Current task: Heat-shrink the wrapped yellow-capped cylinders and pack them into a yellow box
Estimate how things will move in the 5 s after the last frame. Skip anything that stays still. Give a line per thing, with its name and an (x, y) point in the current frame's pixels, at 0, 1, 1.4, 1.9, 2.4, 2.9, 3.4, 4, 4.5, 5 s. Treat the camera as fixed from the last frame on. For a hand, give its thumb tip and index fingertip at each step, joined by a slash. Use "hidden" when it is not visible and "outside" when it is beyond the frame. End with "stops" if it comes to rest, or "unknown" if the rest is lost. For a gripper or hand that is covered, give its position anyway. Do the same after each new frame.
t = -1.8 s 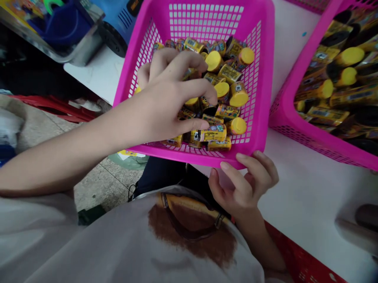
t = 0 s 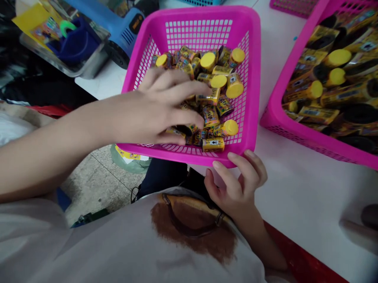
pink basket of small yellow-capped cylinders: (194, 86) (194, 87) (193, 88) (196, 88) (196, 88) (196, 88) (197, 88) (197, 88) (191, 94) (194, 94)
left hand: (182, 127)/(199, 118) (187, 95)/(226, 35) (178, 126)/(206, 93) (167, 115)/(207, 97) (173, 123)/(205, 100) (176, 126)/(197, 92) (171, 130)/(200, 110) (175, 132)/(178, 122) (175, 134)/(177, 128) unknown
right hand: (212, 171)/(214, 164) (212, 172)/(214, 165) (211, 172)/(214, 164) (210, 170)/(214, 165) (209, 170)/(214, 166) (209, 170)/(215, 166) (209, 170)/(214, 165) (210, 169)/(214, 164) (213, 167)/(215, 161) (211, 163)/(215, 159)

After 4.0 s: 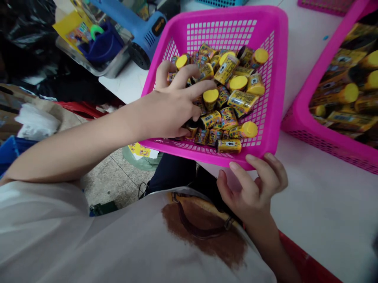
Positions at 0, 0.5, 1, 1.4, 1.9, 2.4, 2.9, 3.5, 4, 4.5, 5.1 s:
pink basket of small yellow-capped cylinders: (217, 88) (211, 94) (214, 94) (212, 97) (210, 98) (213, 98) (213, 99) (211, 98) (211, 98) (212, 98) (209, 93)
yellow-capped wrapped cylinder: (193, 123) (188, 129) hidden hidden hidden hidden (108, 142) (113, 142) (115, 135) hidden (190, 119)
right hand: (222, 171)/(230, 165) (226, 169)/(230, 163) (225, 164)/(230, 160) stops

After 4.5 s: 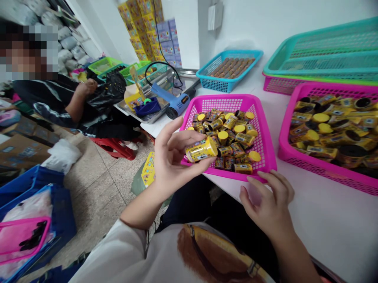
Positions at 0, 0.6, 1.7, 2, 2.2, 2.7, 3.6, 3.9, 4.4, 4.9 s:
yellow-capped wrapped cylinder: (201, 150) (216, 147) (210, 156) stops
yellow-capped wrapped cylinder: hidden hidden hidden hidden hidden hidden (221, 162) (222, 161) (225, 149) (224, 147)
left hand: (220, 169)/(187, 118) (222, 155)/(216, 143) (220, 151)/(229, 143) (221, 144)/(231, 138) (218, 147)/(230, 139) (222, 154)/(230, 147) (217, 161)/(220, 158) (221, 159)/(219, 163) (229, 158)/(226, 144) (225, 154)/(227, 139)

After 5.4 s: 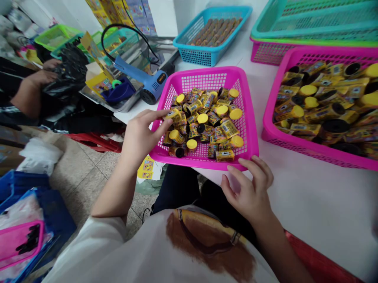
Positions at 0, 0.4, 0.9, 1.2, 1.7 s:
pink basket of small yellow-capped cylinders: (206, 118) (205, 122) (206, 123) (206, 121) (192, 122)
left hand: (172, 121)/(171, 113) (164, 118)/(161, 113) (166, 124)/(163, 117) (156, 123)/(156, 118) (159, 146)/(162, 136)
right hand: (225, 174)/(229, 168) (225, 174)/(229, 169) (225, 172)/(230, 169) (226, 172)/(231, 170) (237, 160)/(237, 154)

